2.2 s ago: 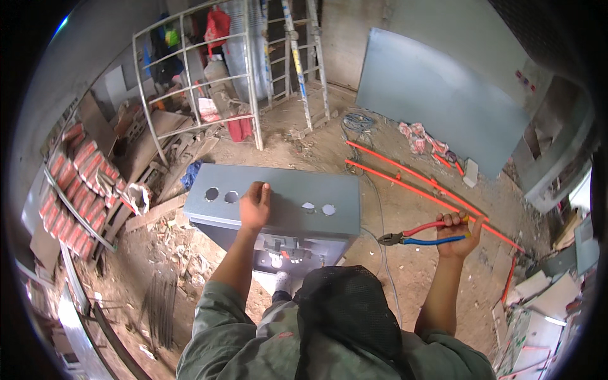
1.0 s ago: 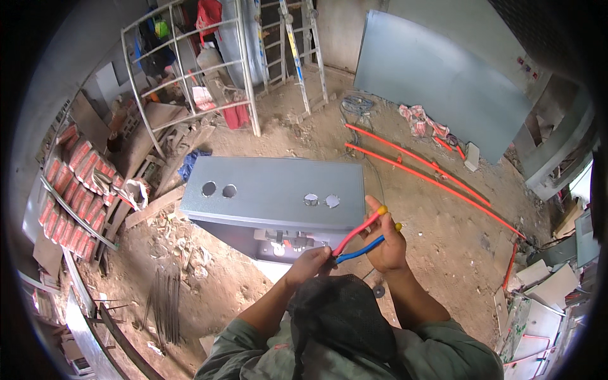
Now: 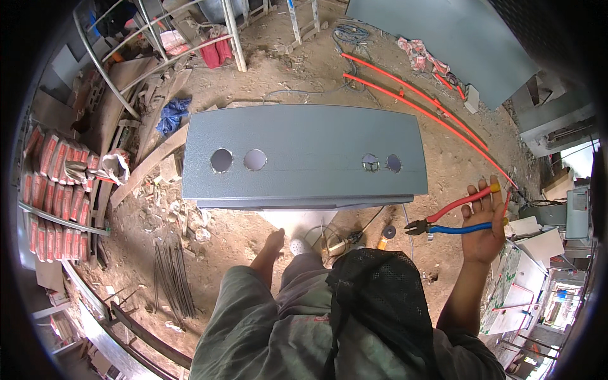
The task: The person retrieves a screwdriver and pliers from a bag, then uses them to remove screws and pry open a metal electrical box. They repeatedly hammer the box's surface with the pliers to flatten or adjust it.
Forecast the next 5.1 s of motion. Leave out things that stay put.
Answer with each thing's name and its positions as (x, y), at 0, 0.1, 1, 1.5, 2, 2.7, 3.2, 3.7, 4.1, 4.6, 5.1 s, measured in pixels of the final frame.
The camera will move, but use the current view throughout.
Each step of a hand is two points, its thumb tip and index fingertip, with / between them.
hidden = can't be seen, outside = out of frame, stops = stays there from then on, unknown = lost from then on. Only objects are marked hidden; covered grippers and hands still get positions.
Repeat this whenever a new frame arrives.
red and blue handled pliers: (452, 217) (455, 219) (387, 120) (384, 113) (398, 117) (389, 112) (386, 110) (395, 112) (392, 111) (395, 122) (396, 118)
left hand: (284, 228)/(283, 232) (275, 238)/(275, 244) (295, 143)/(293, 149) (292, 141)/(285, 148) (302, 143)/(297, 150) (308, 144)/(303, 150) (311, 145)/(308, 154) (316, 147)/(312, 154) (315, 147)/(312, 154) (325, 147)/(321, 156) (330, 154)/(325, 161)
right hand: (507, 209)/(491, 179) (513, 209)/(496, 178) (399, 57)/(397, 62) (394, 55)/(385, 55) (410, 69)/(399, 56) (392, 71)/(389, 63) (382, 74)/(385, 64) (395, 75)/(395, 64) (393, 78)/(394, 75) (389, 92)/(397, 73) (396, 81)/(401, 81)

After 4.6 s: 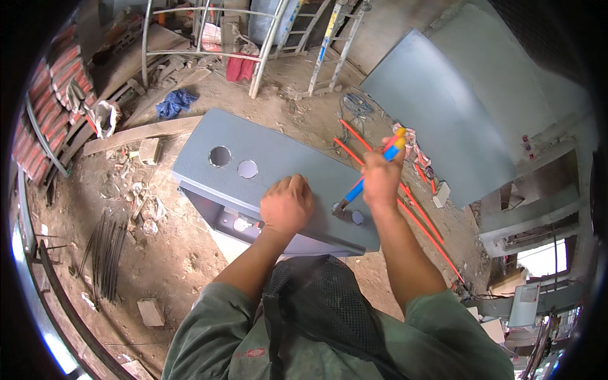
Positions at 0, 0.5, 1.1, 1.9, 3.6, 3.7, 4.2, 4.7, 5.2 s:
red and blue handled pliers: (366, 179) (367, 179) (363, 171) (365, 174) (316, 184) (359, 170) (352, 171) (428, 203) (393, 188)
gray metal electrical box: (280, 190) (279, 189) (278, 188) (280, 190) (274, 191) (281, 186) (279, 190) (295, 197) (298, 199)
left hand: (303, 182)/(298, 188) (305, 188)/(299, 193) (304, 191)/(299, 192) (307, 194)/(302, 195) (295, 202)/(288, 203) (300, 195)/(292, 197) (292, 186)/(285, 189) (291, 175)/(284, 181) (345, 219)/(343, 215)
right hand: (369, 153)/(381, 141) (377, 150)/(381, 150) (371, 140)/(375, 141) (367, 142)/(372, 141) (320, 173)/(335, 162) (363, 137)/(368, 135) (354, 146)/(362, 143) (440, 177)/(442, 169) (428, 164)/(420, 146)

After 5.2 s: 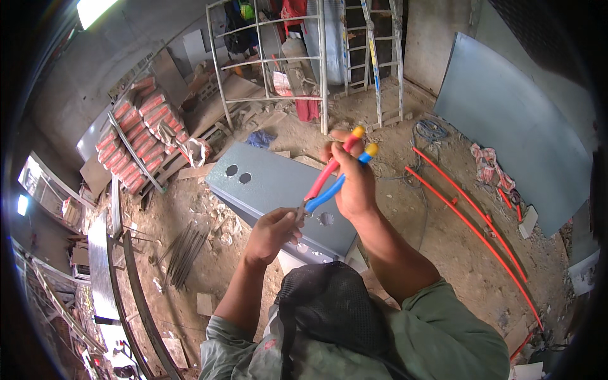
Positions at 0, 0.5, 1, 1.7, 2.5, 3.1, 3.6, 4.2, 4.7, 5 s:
red and blue handled pliers: (329, 183) (322, 186) (332, 169) (293, 171) (291, 174) (296, 172) (292, 176) stops
left hand: (290, 214)/(299, 214) (281, 249)/(289, 251) (253, 224)/(246, 222) (276, 178)/(268, 169) (270, 179)/(265, 171) (272, 180)/(268, 174) stops
right hand: (337, 148)/(337, 134) (338, 146)/(327, 134) (341, 126)/(330, 117) (275, 151)/(279, 140) (271, 155)/(275, 150) (279, 152)/(278, 148) (273, 161)/(274, 156) (279, 174)/(276, 159) (271, 143)/(279, 151) (270, 155)/(279, 159)

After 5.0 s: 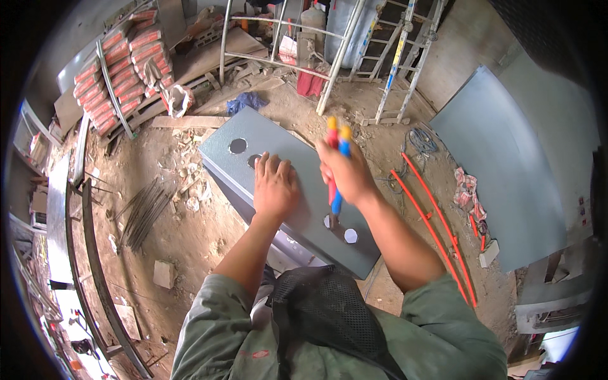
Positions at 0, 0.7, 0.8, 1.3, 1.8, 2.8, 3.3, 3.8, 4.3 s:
red and blue handled pliers: (336, 180) (358, 219) (334, 177) (331, 173) (335, 172) (355, 184) (367, 207) (342, 232) (371, 238)
right hand: (318, 147)/(326, 155) (321, 196)/(332, 190) (312, 156)/(320, 158) (313, 142)/(318, 147) (317, 136)/(322, 144) (344, 158)/(348, 163) (341, 199)/(351, 201) (323, 206)/(335, 203) (355, 212)/(364, 212)

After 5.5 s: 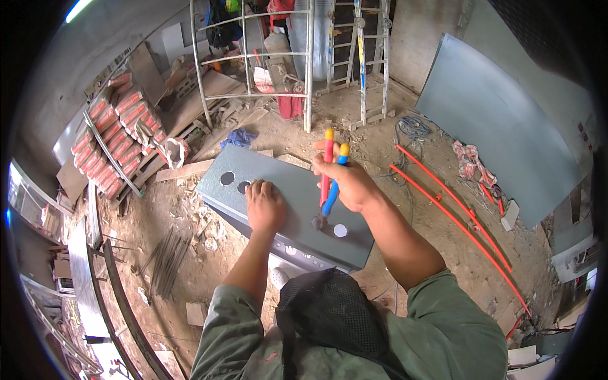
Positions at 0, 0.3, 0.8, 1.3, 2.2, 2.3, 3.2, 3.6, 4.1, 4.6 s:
red and blue handled pliers: (330, 184) (331, 189) (308, 226) (356, 190) (447, 253) (449, 254) (367, 234) (357, 210) (339, 181) (337, 181)
left hand: (273, 190)/(270, 184) (273, 190)/(270, 184) (273, 192)/(269, 187) (274, 192)/(271, 185) (319, 223)/(315, 221) (318, 222)/(315, 219) (317, 264)/(323, 262) (306, 279)/(310, 275) (262, 191)/(265, 188) (270, 182)/(271, 178)
right hand: (318, 160)/(316, 147) (316, 157)/(316, 155) (296, 204)/(302, 203) (368, 147)/(368, 153) (477, 225)/(469, 229) (478, 226)/(470, 228) (397, 201)/(375, 179) (378, 174)/(372, 154) (337, 147)/(337, 147) (326, 150)/(330, 149)

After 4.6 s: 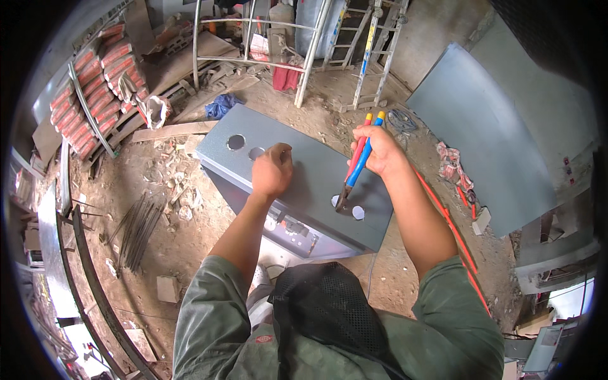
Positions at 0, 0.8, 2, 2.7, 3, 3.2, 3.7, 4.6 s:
red and blue handled pliers: (358, 161) (356, 164) (370, 154) (324, 160) (321, 164) (330, 174) (406, 204) (428, 233)
gray metal electrical box: (295, 188) (291, 189) (296, 186) (297, 186) (296, 184) (295, 185) (297, 186) (307, 193)
left hand: (287, 152)/(287, 148) (283, 153)/(283, 149) (281, 154)/(281, 149) (282, 153)/(282, 149) (282, 154)/(281, 149) (282, 155)/(281, 149) (282, 152)/(281, 148) (329, 195)/(318, 168)
right hand: (353, 129)/(354, 129) (354, 127)/(362, 131) (375, 133)/(352, 103) (318, 145)/(292, 140) (294, 148)/(291, 152) (310, 165)/(306, 169) (433, 166)/(425, 177) (459, 206)/(449, 213)

